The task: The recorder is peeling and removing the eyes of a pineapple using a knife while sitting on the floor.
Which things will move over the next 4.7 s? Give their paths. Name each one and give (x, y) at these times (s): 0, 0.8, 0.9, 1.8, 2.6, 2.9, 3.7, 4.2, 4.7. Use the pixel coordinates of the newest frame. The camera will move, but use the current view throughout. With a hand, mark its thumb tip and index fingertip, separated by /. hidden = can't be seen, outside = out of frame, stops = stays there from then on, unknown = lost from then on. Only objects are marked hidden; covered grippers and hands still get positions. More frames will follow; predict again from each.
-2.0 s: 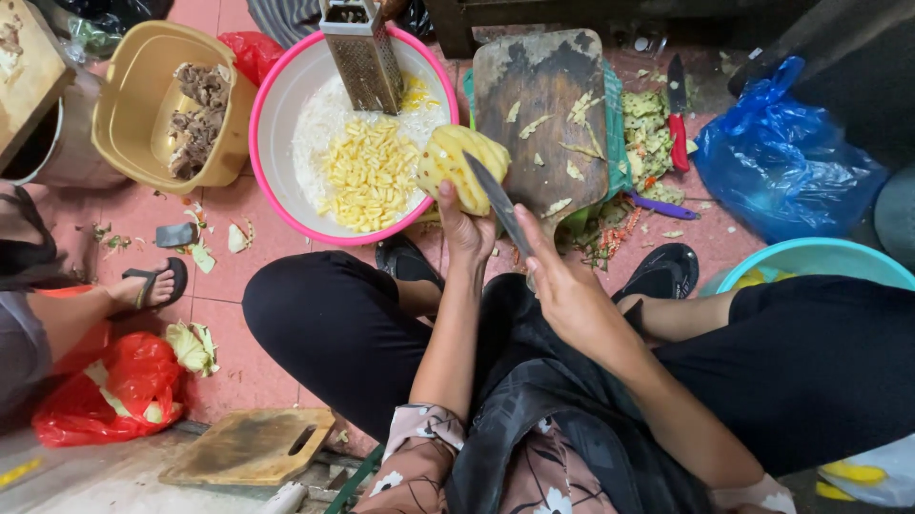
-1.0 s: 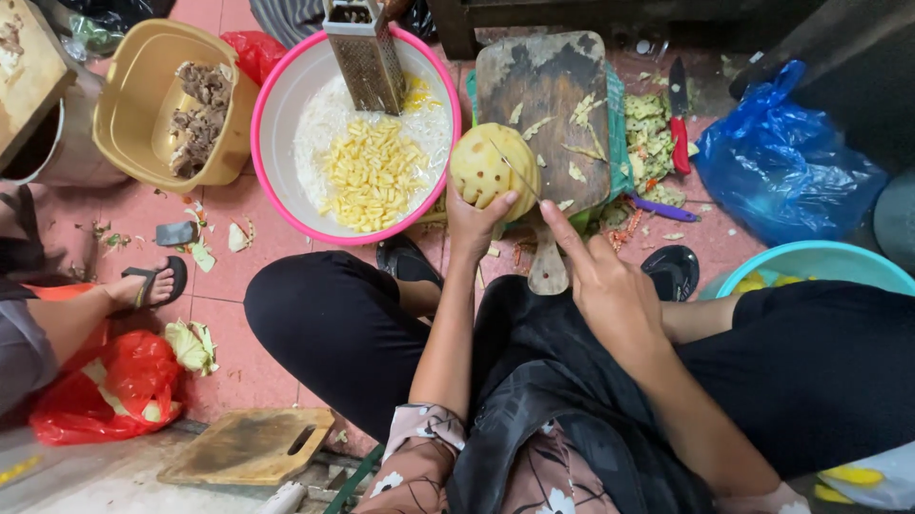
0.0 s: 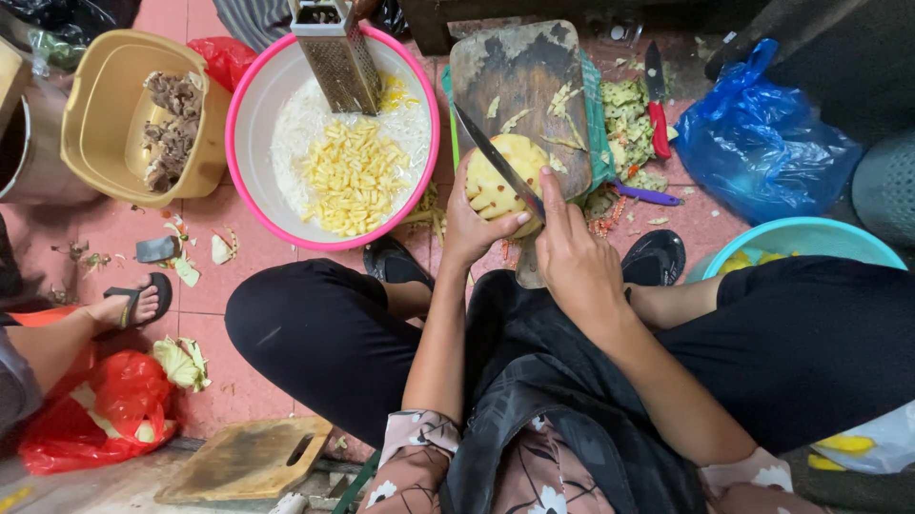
peeled pineapple: (508, 181) (512, 184) (508, 184) (512, 196) (509, 180) (506, 190) (534, 183) (542, 193) (503, 180)
yellow-handled knife: (540, 208) (548, 197) (547, 190) (559, 197) (564, 202) (572, 178) (601, 163) (595, 158) (558, 189)
left hand: (529, 218)/(483, 146) (536, 223)/(488, 152) (532, 223)/(489, 154) (528, 223)/(499, 157) (530, 209)/(480, 154) (524, 215)/(489, 159) (493, 181)/(502, 150) (477, 209)/(531, 173) (491, 211)/(493, 167)
right hand: (551, 227)/(542, 170) (549, 214)/(550, 176) (551, 209)/(552, 174) (556, 207)/(544, 170) (553, 195)/(552, 174) (538, 198)/(553, 172) (583, 164)/(582, 168) (587, 164)/(586, 171) (562, 219)/(571, 162)

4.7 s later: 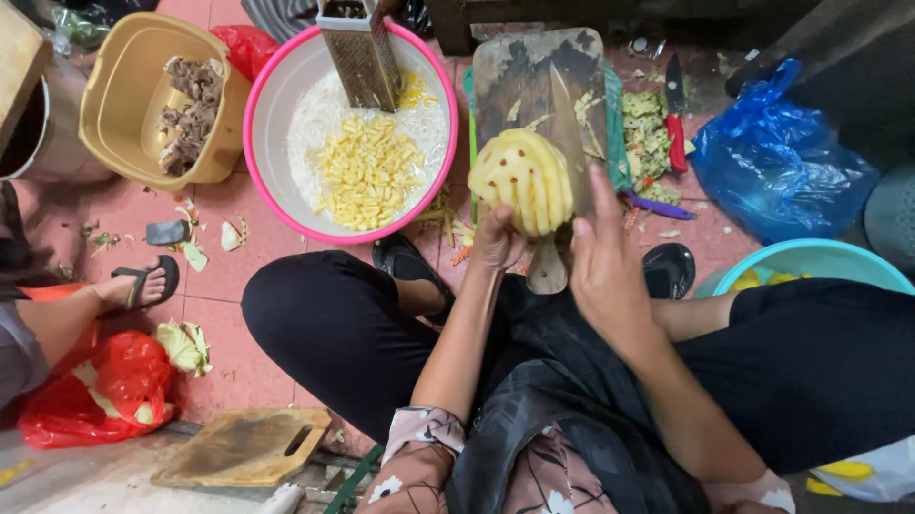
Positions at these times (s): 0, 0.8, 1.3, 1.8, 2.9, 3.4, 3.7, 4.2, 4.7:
peeled pineapple: (522, 181) (488, 179) (501, 182) (505, 180) (495, 177) (513, 188) (513, 185) (487, 185) (481, 166)
yellow-handled knife: (580, 191) (527, 218) (545, 198) (546, 190) (551, 207) (562, 198) (570, 210) (617, 195) (543, 206)
left hand: (508, 211)/(512, 168) (484, 200)/(451, 157) (512, 202)/(463, 152) (519, 196)/(466, 155) (504, 191)/(460, 151) (523, 201)/(484, 155) (532, 209)/(483, 151) (449, 194)/(472, 162) (487, 185)/(436, 152)
right hand: (582, 221)/(596, 165) (560, 268)/(522, 216) (552, 225)/(539, 170) (549, 207)/(548, 160) (551, 205)/(558, 161) (558, 193)/(567, 149) (568, 196)/(562, 175) (597, 195)/(628, 153) (556, 239)/(535, 192)

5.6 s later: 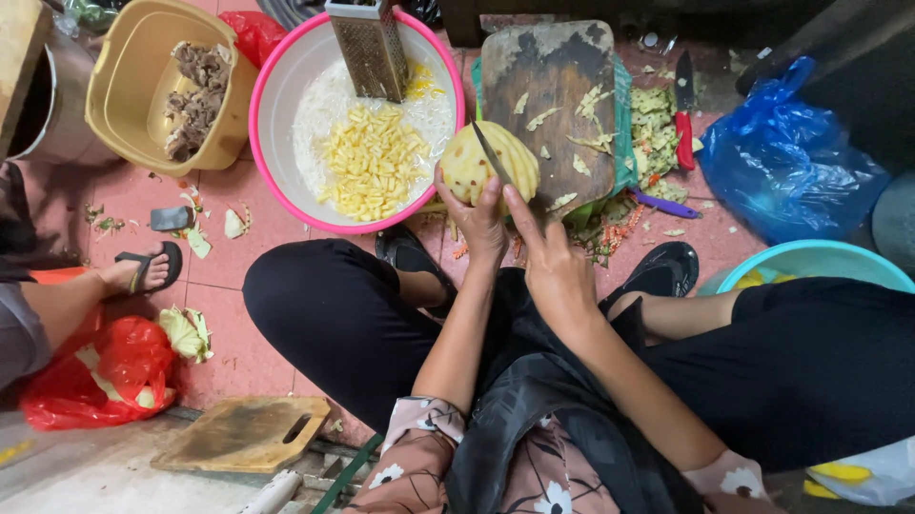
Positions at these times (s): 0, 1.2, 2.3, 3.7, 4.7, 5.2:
peeled pineapple: (489, 167) (493, 168) (513, 175) (524, 191) (526, 196) (529, 184)
yellow-handled knife: (518, 204) (545, 196) (560, 194) (563, 205) (582, 212) (607, 191)
left hand: (494, 180)/(441, 162) (503, 179)/(446, 160) (528, 192)/(474, 159) (531, 221)/(508, 152) (531, 225)/(515, 159) (549, 219)/(511, 152)
right hand: (539, 240)/(507, 193) (548, 204)/(555, 149) (557, 190)/(564, 141) (568, 225)/(558, 173) (572, 217)/(576, 182) (580, 192)/(614, 167)

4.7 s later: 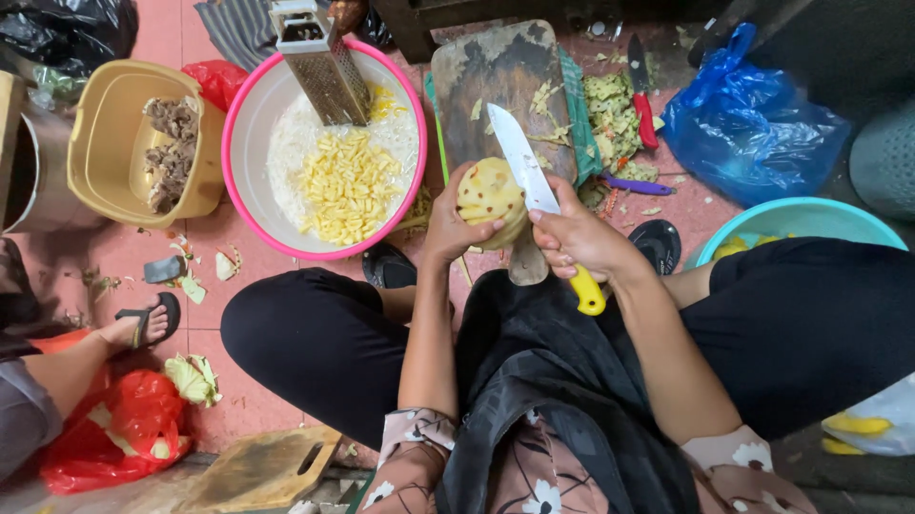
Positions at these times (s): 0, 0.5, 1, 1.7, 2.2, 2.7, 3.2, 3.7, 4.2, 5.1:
peeled pineapple: (493, 200) (492, 188) (474, 177) (479, 177) (486, 182) (490, 188) (496, 194) (493, 181) (513, 209) (514, 201)
yellow-handled knife: (545, 208) (565, 185) (567, 164) (513, 210) (516, 201) (542, 191) (538, 195) (547, 200) (547, 172) (570, 160)
left hand: (502, 227)/(478, 166) (517, 219)/(470, 159) (477, 194)/(440, 161) (497, 204)/(444, 154) (509, 213)/(454, 154) (512, 215)/(465, 154) (516, 218)/(474, 159) (520, 205)/(461, 159) (513, 228)/(494, 168) (520, 216)/(489, 160)
right hand: (535, 214)/(535, 180) (537, 190)/(570, 161) (525, 189)/(552, 168) (521, 215)/(510, 161) (529, 223)/(516, 166) (535, 208)/(526, 163) (527, 210)/(527, 164) (542, 195)/(538, 187) (520, 209)/(526, 186) (534, 181)/(537, 159)

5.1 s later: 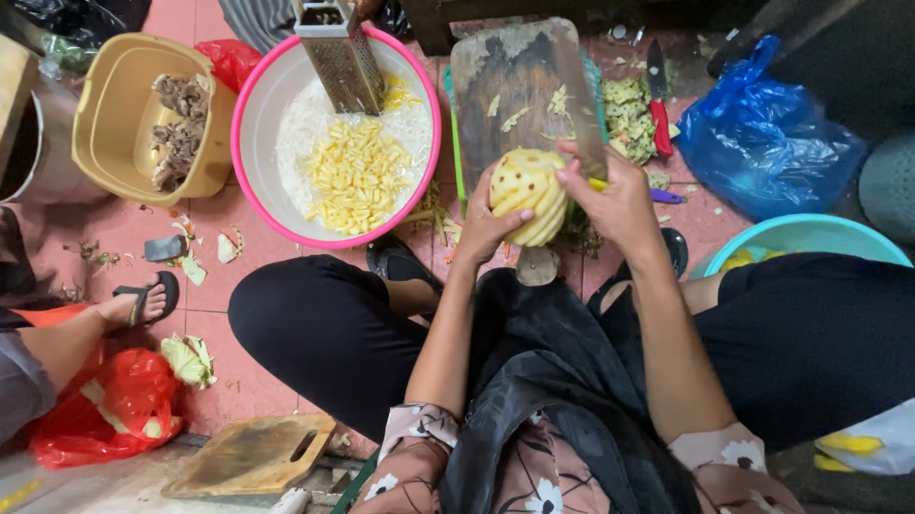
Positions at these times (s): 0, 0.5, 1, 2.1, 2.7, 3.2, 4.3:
peeled pineapple: (529, 196) (526, 187) (533, 190) (508, 190) (524, 197) (519, 189) (517, 189)
yellow-handled knife: (589, 157) (630, 147) (590, 165) (553, 202) (569, 194) (561, 178) (555, 184)
left hand: (533, 212)/(505, 154) (525, 216)/(498, 158) (529, 224)/(517, 174) (513, 213)/(491, 155) (538, 220)/(506, 157) (540, 210)/(497, 154) (537, 211)/(491, 157)
right hand: (551, 177)/(556, 154) (592, 170)/(600, 159) (565, 183)/(568, 190) (556, 206)/(549, 168) (564, 194)/(558, 170) (565, 178)/(557, 159) (558, 194)/(554, 159)

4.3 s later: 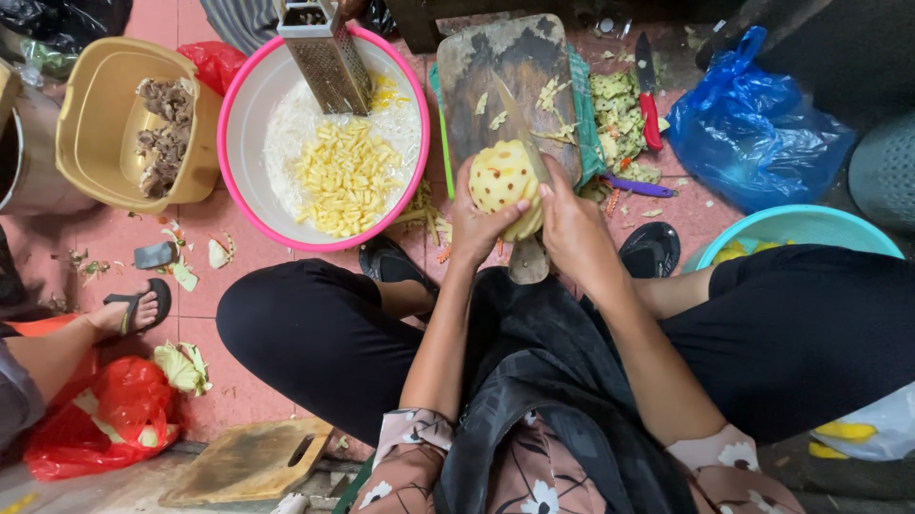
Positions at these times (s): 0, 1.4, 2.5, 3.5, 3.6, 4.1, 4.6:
peeled pineapple: (508, 187) (500, 186) (494, 177) (498, 188) (496, 188) (497, 188) (485, 172)
yellow-handled knife: (545, 181) (574, 161) (528, 196) (542, 191) stops
left hand: (528, 209)/(481, 155) (510, 206)/(478, 148) (526, 207)/(465, 149) (519, 212)/(472, 152) (519, 212)/(473, 153) (523, 213)/(477, 154) (522, 194)/(453, 153)
right hand: (547, 192)/(543, 157) (560, 175)/(578, 131) (535, 208)/(532, 164) (537, 208)/(536, 168) (537, 207)/(536, 167) (540, 203)/(535, 166) (535, 194)/(533, 163)

